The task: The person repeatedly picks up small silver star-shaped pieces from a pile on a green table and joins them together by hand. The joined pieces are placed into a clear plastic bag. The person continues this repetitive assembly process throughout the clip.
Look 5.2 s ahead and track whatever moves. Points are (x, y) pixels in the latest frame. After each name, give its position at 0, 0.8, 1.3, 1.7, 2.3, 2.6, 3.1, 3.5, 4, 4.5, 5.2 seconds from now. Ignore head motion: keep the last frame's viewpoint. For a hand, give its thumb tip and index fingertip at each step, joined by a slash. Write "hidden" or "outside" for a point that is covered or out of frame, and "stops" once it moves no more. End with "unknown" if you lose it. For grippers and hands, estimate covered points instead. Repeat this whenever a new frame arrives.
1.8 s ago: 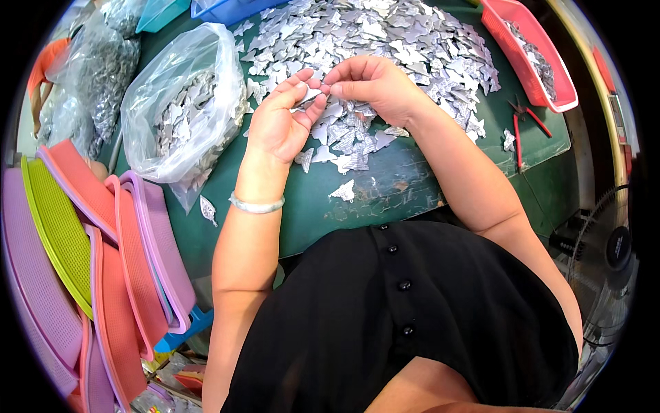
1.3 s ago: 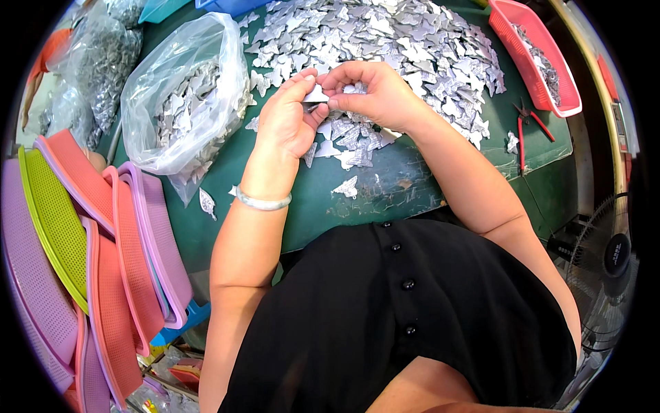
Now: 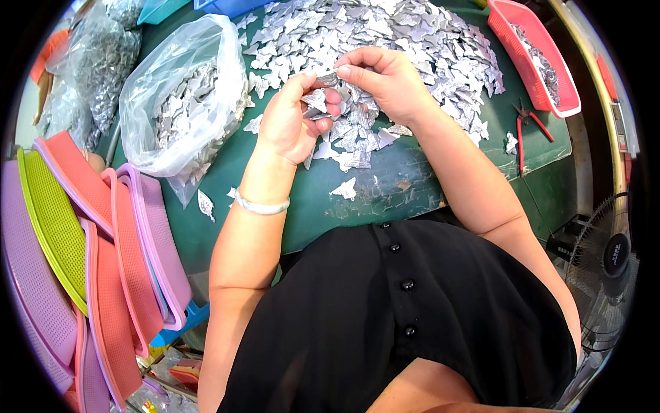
small stack of silver pieces: (315, 104) (310, 105) (310, 106) (306, 100) (308, 106) (316, 111) (329, 119) (323, 115) (316, 113) hidden hidden
handful of silver pieces: (354, 95) (356, 96) (357, 96) hidden hidden hidden (362, 87) (361, 84) (364, 82) (366, 79) (353, 85)
silver star-shaped piece: (328, 77) (326, 76) (327, 73) (322, 69) (324, 76) (325, 76) (343, 89) (335, 89) (326, 84) (170, 31) hidden
left hand: (306, 72)/(324, 83) (307, 67)/(314, 80) (317, 77)/(315, 74) (309, 72)/(318, 67) (313, 79)/(317, 61) (316, 81)/(318, 63) (340, 88)/(340, 88) (336, 89)/(336, 90) (328, 83)/(325, 83) (180, 45)/(176, 44) (324, 67)/(349, 65)
right hand: (341, 73)/(336, 69) (340, 76)/(336, 72) (343, 71)/(337, 69) (341, 79)/(337, 71) (341, 78)/(334, 64) (342, 76)/(333, 63) (360, 46)/(338, 54) (358, 48)/(338, 54) (364, 43)/(342, 52) (390, 27)/(341, 46) (354, 61)/(333, 46)

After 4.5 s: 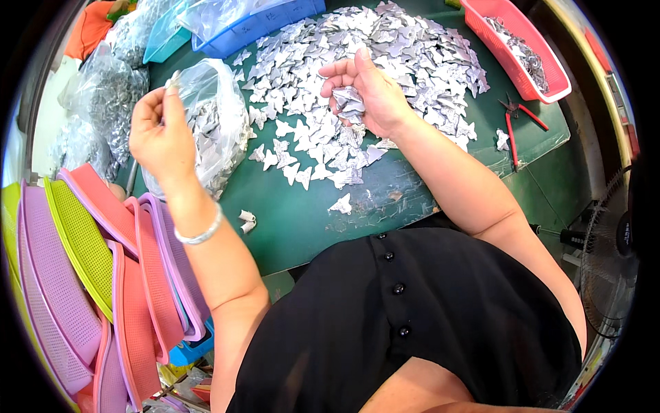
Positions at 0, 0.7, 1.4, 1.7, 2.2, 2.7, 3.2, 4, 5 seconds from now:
handful of silver pieces: (349, 102) (338, 110) (346, 95) (343, 102) (345, 103) (341, 107) (345, 104) (341, 110) (335, 114)
left hand: (184, 91)/(181, 90) (310, 97)/(332, 92) (298, 102)/(325, 94) (312, 105)/(325, 107) (315, 110)/(317, 109) (328, 113)/(325, 112) (313, 115)/(313, 106) (333, 119)/(328, 110) (325, 112)/(333, 112)
right hand: (362, 50)/(323, 74) (335, 87)/(316, 76) (349, 87)/(326, 57) (347, 97)/(320, 58) (348, 99)/(318, 56) (345, 108)/(313, 62) (349, 99)/(318, 54) (348, 90)/(320, 55) (348, 92)/(320, 58)

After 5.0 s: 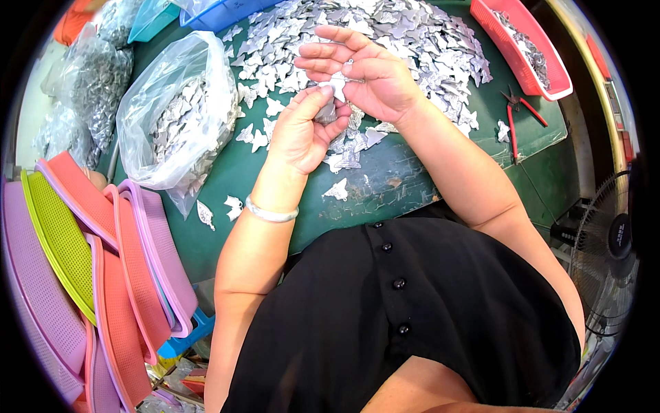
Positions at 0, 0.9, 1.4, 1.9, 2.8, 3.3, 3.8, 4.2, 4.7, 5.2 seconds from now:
handful of silver pieces: (333, 93) (328, 104) (253, 83) hidden hidden hidden hidden hidden hidden hidden
left hand: (322, 90)/(330, 91) (314, 90)/(327, 87) (236, 65)/(247, 57) (190, 89)/(181, 85) unknown
right hand: (349, 69)/(320, 32) (377, 30)/(310, 38) (352, 68)/(368, 84) unknown

